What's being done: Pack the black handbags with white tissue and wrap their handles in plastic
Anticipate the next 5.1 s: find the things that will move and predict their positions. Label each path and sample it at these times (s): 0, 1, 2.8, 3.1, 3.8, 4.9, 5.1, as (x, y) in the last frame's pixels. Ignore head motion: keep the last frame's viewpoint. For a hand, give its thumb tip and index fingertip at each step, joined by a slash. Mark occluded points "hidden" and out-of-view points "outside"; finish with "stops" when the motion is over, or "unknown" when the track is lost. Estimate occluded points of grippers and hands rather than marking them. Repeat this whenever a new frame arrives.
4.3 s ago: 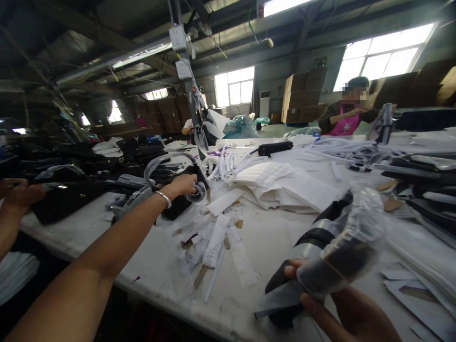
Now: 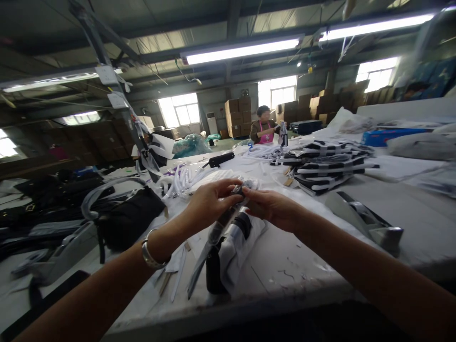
black handbag wrapped in white tissue: (232, 242) (228, 248) (233, 255) (237, 264) (241, 245) (242, 240) (242, 240)
coiled strap in plastic: (239, 193) (243, 190) (247, 193) (249, 196) (242, 194) (235, 193) (235, 193)
left hand: (244, 197)/(245, 185) (246, 192)/(239, 193) (233, 197)/(233, 192) (237, 207)/(234, 190) (245, 200)/(239, 193) (240, 198)/(233, 189) (240, 198)/(233, 189)

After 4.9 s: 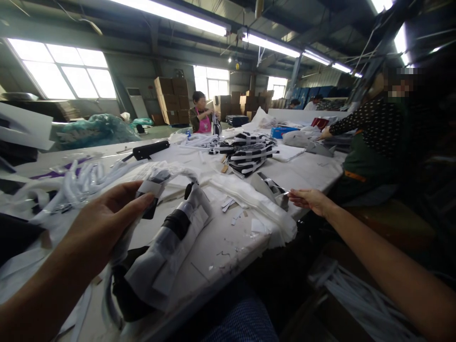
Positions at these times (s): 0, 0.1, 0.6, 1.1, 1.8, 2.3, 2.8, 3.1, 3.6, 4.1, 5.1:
black handbag wrapped in white tissue: (165, 247) (166, 247) (160, 249) (138, 261) (134, 268) (146, 262) (148, 266) (143, 264) (174, 227) (193, 225) (192, 232)
coiled strap in plastic: (152, 190) (153, 190) (152, 192) (164, 188) (163, 185) (170, 190) (173, 188) (177, 187) (185, 193) (194, 193) (192, 196)
small cardboard strip: (149, 188) (150, 188) (149, 189) (161, 187) (165, 190) (166, 187) (170, 188) (175, 187) (189, 189) (201, 184) (199, 188)
piece of clear tape: (286, 194) (287, 194) (284, 197) (282, 207) (154, 199) (173, 196) hidden hidden hidden hidden hidden
left hand: (158, 196)/(151, 185) (158, 196)/(151, 185) (155, 196)/(150, 187) (151, 198)/(153, 189) (159, 203)/(156, 193) (156, 203)/(158, 193) (168, 204)/(158, 192) (147, 210)/(146, 189) (129, 268)/(157, 245) (119, 264)/(127, 256) (107, 224)/(106, 219)
right hand: (289, 191)/(290, 193) (289, 194)/(292, 196) (284, 198)/(289, 201) (278, 203)/(282, 208) (153, 202)/(165, 209) (174, 199)/(186, 212) (169, 188)/(190, 168) (161, 185)/(188, 160) unknown

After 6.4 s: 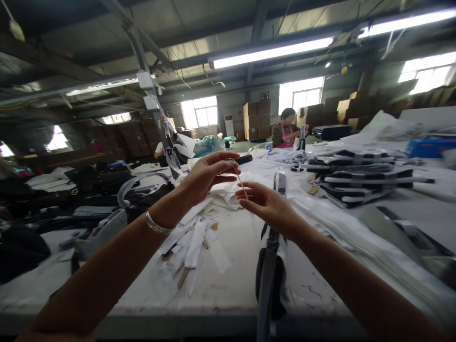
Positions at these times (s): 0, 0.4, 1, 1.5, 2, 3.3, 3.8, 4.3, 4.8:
thin rubber band: (242, 187) (253, 192) (271, 201) (272, 223) (293, 244) (271, 238) (273, 237) (273, 237) (270, 240)
left hand: (235, 163)/(237, 158) (246, 175)/(250, 169) (274, 204)/(270, 214) (268, 225)/(272, 230) (275, 234)/(273, 243) (249, 226)/(254, 222) (272, 238)/(269, 215) (278, 244)/(284, 218) (266, 244)/(264, 217)
right hand: (239, 201)/(238, 185) (265, 198)/(261, 197) (277, 206)/(272, 198) (289, 225)/(274, 215) (325, 247)/(302, 246) (295, 252)/(285, 245) (289, 246)/(289, 242) (276, 244)/(265, 199) (292, 236)/(288, 214)

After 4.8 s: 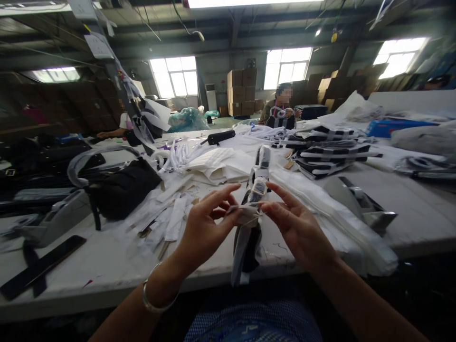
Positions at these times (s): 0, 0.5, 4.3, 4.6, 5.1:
black handbag wrapped in white tissue: (249, 233) (252, 205) hidden hidden hidden
black handbag with gold clasp: (123, 190) (123, 190) (216, 173) (243, 188) (240, 216)
thin rubber band: (248, 209) (254, 221) hidden hidden hidden
left hand: (243, 213)/(242, 188) (260, 257)/(281, 230) unknown
right hand: (269, 204)/(266, 184) (248, 229)/(248, 201) (233, 205)/(253, 156) (264, 206)/(268, 180) (259, 231)/(254, 201)

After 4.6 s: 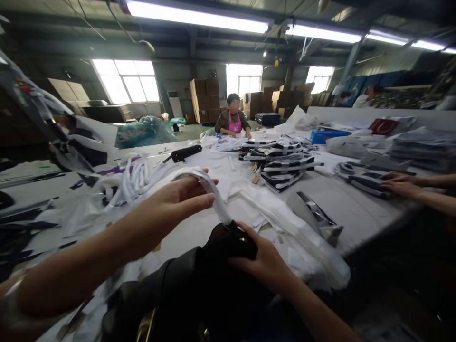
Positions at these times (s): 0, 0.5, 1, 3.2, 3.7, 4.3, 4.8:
black handbag with gold clasp: (192, 290) (207, 275) (211, 276) hidden hidden (201, 276) (205, 271)
white tissue sheet: hidden (173, 185) (173, 185) (165, 182) (155, 167) (198, 259) (192, 271)
left hand: (214, 197)/(215, 187) (200, 328)/(212, 263) (193, 319)/(215, 297) unknown
right hand: (232, 259)/(234, 221) (231, 287)/(222, 247) (238, 299)/(215, 284) (168, 191)/(167, 187) (173, 170)/(175, 169) (228, 303)/(210, 265) (225, 284)/(208, 275)

